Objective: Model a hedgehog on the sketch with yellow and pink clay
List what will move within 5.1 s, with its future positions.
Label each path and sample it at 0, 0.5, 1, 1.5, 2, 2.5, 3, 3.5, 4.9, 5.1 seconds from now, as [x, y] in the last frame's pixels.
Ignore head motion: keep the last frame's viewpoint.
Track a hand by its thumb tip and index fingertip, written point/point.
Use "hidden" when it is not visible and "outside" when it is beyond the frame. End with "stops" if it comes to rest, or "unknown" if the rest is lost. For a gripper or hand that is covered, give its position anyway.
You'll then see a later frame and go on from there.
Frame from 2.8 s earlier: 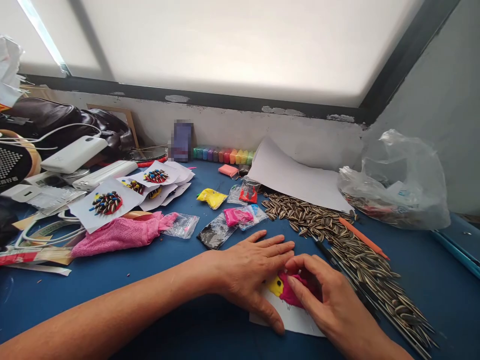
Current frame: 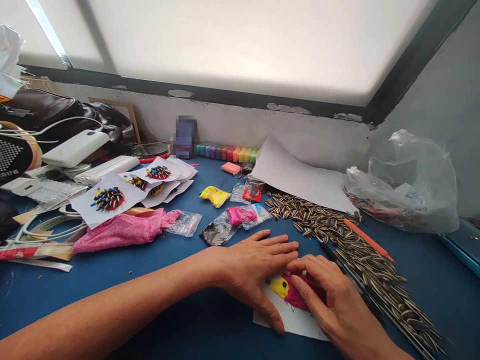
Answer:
pink clay lump: [299, 293] [297, 293] [298, 295] [297, 296] [301, 296] [304, 297] [304, 300] [306, 312] stops
right hand: [292, 275]/[289, 283] [294, 274]/[285, 282] [297, 275]/[293, 289] [296, 279]/[285, 288] [301, 286]/[297, 296] [297, 293]/[295, 297] [307, 303]/[300, 301] [323, 316]/[300, 308] [337, 310]/[306, 290] [342, 312]/[310, 295]

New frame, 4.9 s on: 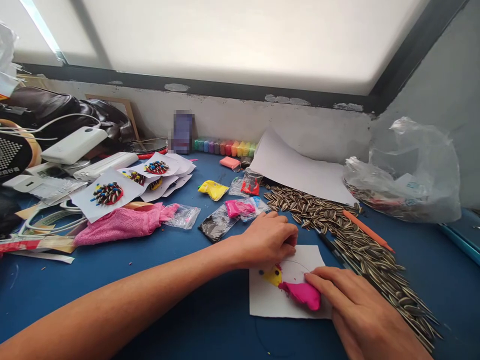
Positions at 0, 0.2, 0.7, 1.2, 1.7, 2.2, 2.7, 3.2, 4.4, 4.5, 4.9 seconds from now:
black pen: [347, 267] [347, 267] [347, 267] [347, 267] [347, 267] [347, 267] [347, 267] [356, 256] [384, 287] [363, 277] [339, 269]
left hand: [290, 247]/[288, 249] [290, 248]/[289, 249] [290, 248]/[289, 249] [290, 248]/[289, 248] [291, 248]/[288, 249] [290, 248]/[288, 249] [291, 245]/[288, 248] [284, 245]/[289, 249] [276, 246]/[282, 252] stops
right hand: [334, 297]/[303, 279] [339, 299]/[308, 283] [338, 294]/[309, 278] [342, 305]/[312, 283] [345, 301]/[314, 279] [347, 301]/[314, 283] [356, 272]/[356, 277] [369, 263]/[367, 266] [313, 253]/[308, 259] [305, 255]/[303, 267] [294, 254]/[297, 272]

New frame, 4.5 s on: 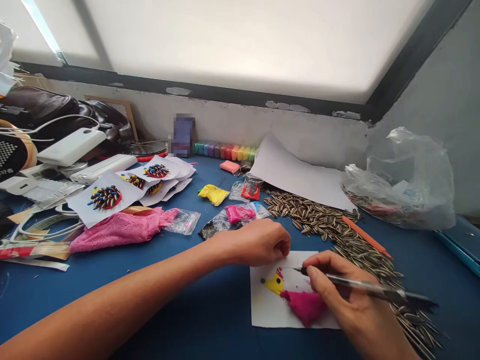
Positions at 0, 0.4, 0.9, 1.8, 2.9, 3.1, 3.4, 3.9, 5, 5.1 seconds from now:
black pen: [367, 288] [342, 278] [338, 279] [342, 281] [342, 282] [342, 283] [345, 282] [347, 281] [355, 279] [355, 280]
right hand: [308, 263]/[305, 275] [296, 262]/[299, 280] [294, 263]/[295, 279] [299, 262]/[302, 281] [300, 263]/[304, 281] [300, 264]/[303, 282] [302, 263]/[305, 283] [303, 264]/[306, 284] [307, 263]/[310, 283] [308, 263]/[310, 280]

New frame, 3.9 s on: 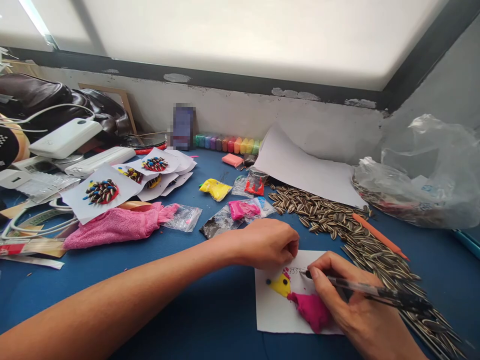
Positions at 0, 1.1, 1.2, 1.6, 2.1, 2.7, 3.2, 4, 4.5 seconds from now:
black pen: [366, 289] [375, 286] [375, 287] [373, 287] [376, 286] [386, 285] [380, 287] [386, 286] [393, 285]
right hand: [313, 266]/[316, 287] [317, 265]/[320, 286] [318, 265]/[319, 283] [318, 266]/[320, 287] [322, 266]/[325, 284] [325, 266]/[330, 286] [325, 269]/[331, 290] [332, 268]/[339, 294] [334, 270]/[340, 293]

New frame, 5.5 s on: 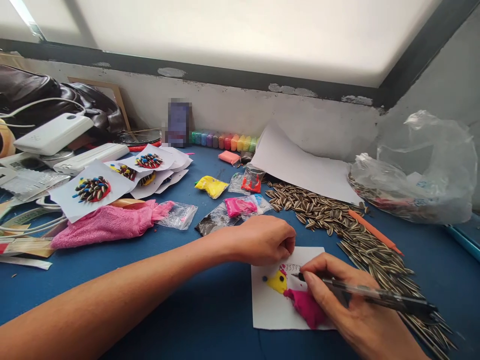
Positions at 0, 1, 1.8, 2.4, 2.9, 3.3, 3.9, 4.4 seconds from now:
black pen: [365, 293] [355, 290] [359, 289] [363, 289] [369, 287] [367, 287] [372, 286] [376, 284]
right hand: [305, 271]/[306, 291] [301, 271]/[303, 291] [306, 270]/[305, 289] [307, 269]/[310, 290] [312, 266]/[314, 288] [311, 270]/[314, 291] [314, 268]/[319, 292] [318, 266]/[320, 287]

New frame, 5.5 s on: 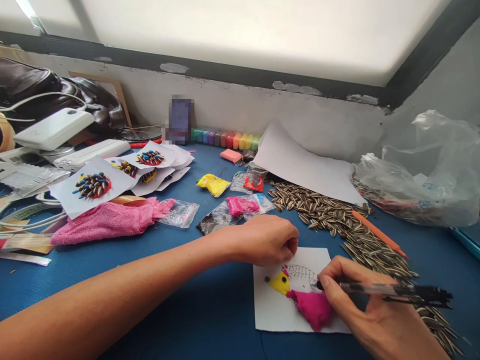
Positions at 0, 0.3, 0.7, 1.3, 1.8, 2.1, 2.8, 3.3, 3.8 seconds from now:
black pen: [382, 290] [379, 294] [381, 295] [377, 297] [374, 301] [374, 303] [373, 304] [368, 305] [369, 305]
right hand: [324, 277]/[330, 303] [320, 275]/[321, 296] [317, 276]/[323, 298] [312, 277]/[316, 299] [310, 277]/[310, 295] [310, 279]/[310, 299] [306, 279]/[305, 297] [305, 280]/[305, 298] [305, 281]/[307, 303]

